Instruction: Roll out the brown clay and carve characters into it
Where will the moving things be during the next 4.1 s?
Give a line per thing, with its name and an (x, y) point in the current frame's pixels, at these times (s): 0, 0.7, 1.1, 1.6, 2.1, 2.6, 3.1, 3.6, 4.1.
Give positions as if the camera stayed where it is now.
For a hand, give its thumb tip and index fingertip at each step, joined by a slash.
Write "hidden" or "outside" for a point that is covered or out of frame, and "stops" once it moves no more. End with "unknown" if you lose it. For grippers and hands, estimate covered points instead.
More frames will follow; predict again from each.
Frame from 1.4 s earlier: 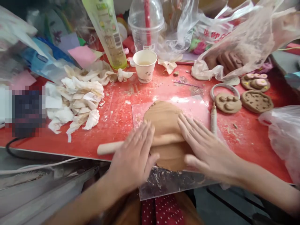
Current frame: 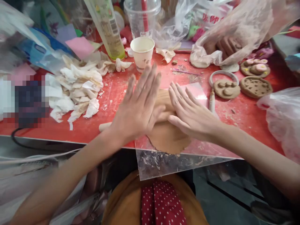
wooden rolling pin: (152, 117) (149, 108) (148, 113) (150, 118) (150, 127) (154, 140) (152, 116) (150, 110) (149, 105)
left hand: (161, 117)/(159, 87) (162, 65)/(165, 56) (160, 75)/(162, 67) (161, 88)/(160, 81) (171, 103)/(171, 86) (183, 138)/(178, 113) (142, 92)/(132, 69) (143, 92)/(131, 66) (141, 89)/(129, 66)
right hand: (167, 122)/(168, 92) (160, 91)/(161, 74) (162, 97)/(161, 78) (165, 110)/(167, 87) (170, 127)/(172, 101) (184, 161)/(182, 133) (166, 97)/(171, 75) (165, 92)/(174, 72) (159, 90)/(167, 61)

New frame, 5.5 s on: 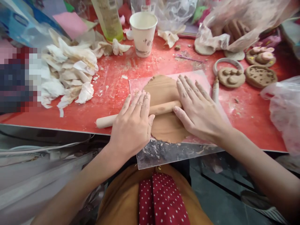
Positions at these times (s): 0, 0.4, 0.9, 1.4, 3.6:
wooden rolling pin: (153, 111) (155, 117) (154, 108) (153, 94) (116, 79)
wooden-handled carving knife: (215, 92) (215, 92) (215, 92) (215, 92) (207, 58)
left hand: (153, 115)/(148, 95) (153, 128)/(153, 107) (158, 112)/(148, 86) (155, 98)/(143, 76) (153, 125)/(155, 108)
right hand: (174, 108)/(177, 81) (178, 124)/(180, 96) (171, 104)/(175, 77) (166, 92)/(170, 66) (236, 39)/(189, 57)

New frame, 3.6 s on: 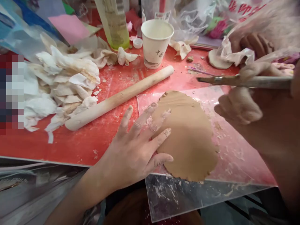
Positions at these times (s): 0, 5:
wooden rolling pin: (123, 96) (153, 126)
wooden-handled carving knife: (248, 81) (255, 119)
left hand: (170, 158)/(170, 133) (140, 133)/(141, 112)
right hand: outside/(216, 76) (250, 99)/(272, 71)

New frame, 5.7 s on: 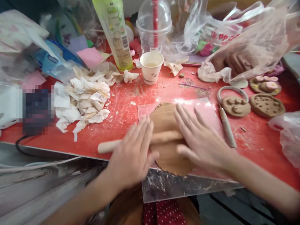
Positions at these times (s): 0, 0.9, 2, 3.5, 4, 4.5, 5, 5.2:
wooden rolling pin: (154, 138) (155, 120) (167, 135) (165, 120) (166, 127) (167, 128) (169, 137) (166, 118)
left hand: (156, 138)/(151, 113) (154, 125)/(144, 99) (161, 128)/(154, 106) (176, 101)/(174, 83) (176, 116)/(175, 97) (185, 121)/(183, 100) (186, 129)/(186, 103) (178, 93)/(179, 74)
right hand: (169, 137)/(171, 102) (169, 117)/(175, 89) (187, 125)/(186, 100) (171, 109)/(169, 95) (168, 129)/(169, 105) (170, 137)/(171, 108) (186, 140)/(176, 114) (176, 100)/(170, 85)

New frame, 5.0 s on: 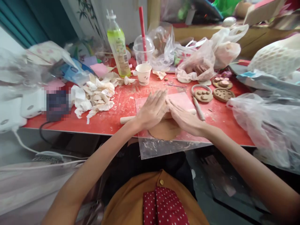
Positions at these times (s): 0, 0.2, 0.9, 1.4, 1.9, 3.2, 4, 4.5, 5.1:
wooden rolling pin: (158, 116) (156, 106) (156, 111) (156, 113) (156, 110) (156, 106) (159, 116) (160, 119) (160, 120)
left hand: (167, 106)/(167, 92) (161, 86)/(162, 75) (160, 82)/(158, 86) (165, 94)/(168, 82) (153, 84)/(153, 91) (146, 97)/(140, 84) (150, 109)/(148, 98) (152, 106)/(150, 93) (155, 111)/(154, 97)
right hand: (168, 112)/(163, 102) (161, 92)/(157, 84) (160, 92)/(160, 82) (164, 102)/(163, 88) (162, 98)/(165, 84) (166, 97)/(171, 83) (166, 104)/(168, 91) (165, 103)/(165, 90) (167, 108)/(165, 96)

